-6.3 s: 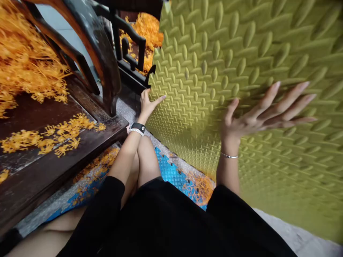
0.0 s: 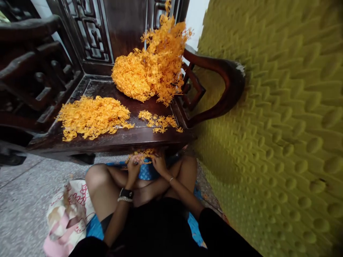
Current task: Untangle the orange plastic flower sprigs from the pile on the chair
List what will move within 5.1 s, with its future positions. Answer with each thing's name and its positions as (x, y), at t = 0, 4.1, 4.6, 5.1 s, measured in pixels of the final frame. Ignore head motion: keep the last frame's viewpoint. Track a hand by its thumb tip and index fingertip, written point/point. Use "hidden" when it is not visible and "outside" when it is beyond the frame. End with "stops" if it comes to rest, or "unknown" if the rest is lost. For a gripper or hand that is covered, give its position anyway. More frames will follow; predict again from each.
branched orange plastic flower sprig: (143, 156) (144, 182) (150, 191) (147, 188)
right hand: (149, 159)/(150, 157) (145, 181)/(137, 163) (149, 180)/(143, 183) (138, 186)/(143, 186)

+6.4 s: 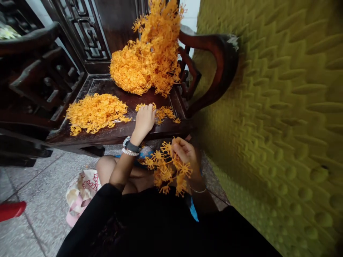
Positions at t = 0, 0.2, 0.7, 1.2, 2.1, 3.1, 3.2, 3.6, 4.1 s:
branched orange plastic flower sprig: (169, 168) (172, 167) (171, 163) (166, 175) (155, 172) (162, 176) (162, 175) (158, 179) (167, 161)
left hand: (154, 110)/(152, 111) (157, 110)/(154, 109) (162, 116)/(163, 119) (158, 142)/(157, 149) (123, 144)/(128, 139) (126, 140)/(131, 137) (137, 142)/(141, 134) (134, 140)/(134, 151) (147, 112)/(148, 109)
right hand: (173, 142)/(175, 151) (175, 143)/(177, 152) (176, 141)/(179, 149) (153, 162)/(156, 162) (157, 167)/(167, 170) (156, 161)/(150, 161) (157, 157)/(152, 159) (151, 163)/(155, 173) (177, 144)/(175, 146)

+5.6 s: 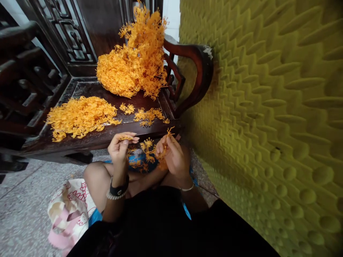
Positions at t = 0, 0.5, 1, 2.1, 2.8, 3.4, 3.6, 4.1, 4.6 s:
branched orange plastic flower sprig: (154, 153) (153, 163) (157, 160) (158, 164) (156, 175) (145, 172) (137, 176) (164, 185) (164, 157)
small orange plastic flower heads: hidden hidden hidden hidden hidden (127, 163) (119, 163) (85, 171) (130, 137)
left hand: (126, 137)/(127, 138) (134, 141)/(136, 141) (156, 164)/(156, 170) (132, 154)/(137, 156) (152, 164)/(148, 169) (139, 163)/(133, 166) (129, 163)/(124, 163) (98, 161)/(92, 169) (140, 134)/(133, 137)
right hand: (167, 136)/(165, 145) (164, 138)/(166, 147) (157, 141)/(161, 151) (185, 140)/(184, 155) (153, 162)/(158, 172) (150, 161)/(154, 171) (143, 167)/(147, 177) (186, 160)/(187, 172) (199, 131)/(199, 143)

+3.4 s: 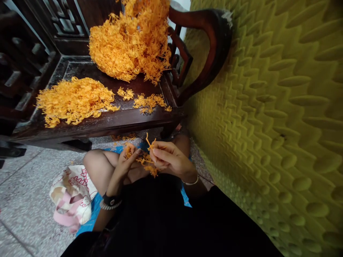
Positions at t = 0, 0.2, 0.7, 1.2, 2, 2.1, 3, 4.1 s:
branched orange plastic flower sprig: (147, 160) (139, 164) (168, 175) (167, 145) (172, 140) (174, 144) (154, 166) (153, 168)
small orange plastic flower heads: (128, 151) (120, 151) (85, 158) (130, 123) (149, 102) (149, 102) hidden hidden
left hand: (140, 151)/(135, 154) (130, 150)/(125, 151) (97, 148)/(93, 156) (141, 121)/(134, 124) (162, 112)/(165, 108) (163, 125)/(169, 123) (154, 148)/(155, 142) (147, 155)/(153, 145)
right hand: (153, 149)/(157, 160) (145, 156)/(150, 166) (193, 149)/(192, 162) (208, 118)/(206, 132) (208, 110)/(203, 123) (209, 111)/(203, 122) (157, 159)/(158, 148) (155, 157)/(156, 165)

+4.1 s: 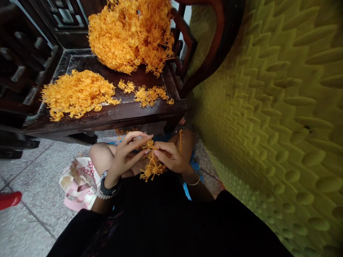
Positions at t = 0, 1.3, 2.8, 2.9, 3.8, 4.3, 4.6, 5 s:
branched orange plastic flower sprig: (152, 162) (162, 153) (155, 153) (152, 164) (154, 147) (148, 150) (150, 152) (153, 142)
left hand: (146, 149)/(152, 138) (138, 144)/(138, 141) (154, 148)/(150, 157) (146, 145)/(143, 157) (146, 140)/(151, 144) (145, 140)/(146, 148) (141, 143)/(139, 158) (143, 138)/(147, 136)
right hand: (154, 151)/(155, 158) (163, 150)/(172, 151) (156, 134)/(162, 133) (156, 134)/(161, 135) (162, 126)/(160, 119) (146, 136)/(152, 146) (151, 136)/(159, 151) (163, 120)/(159, 134)

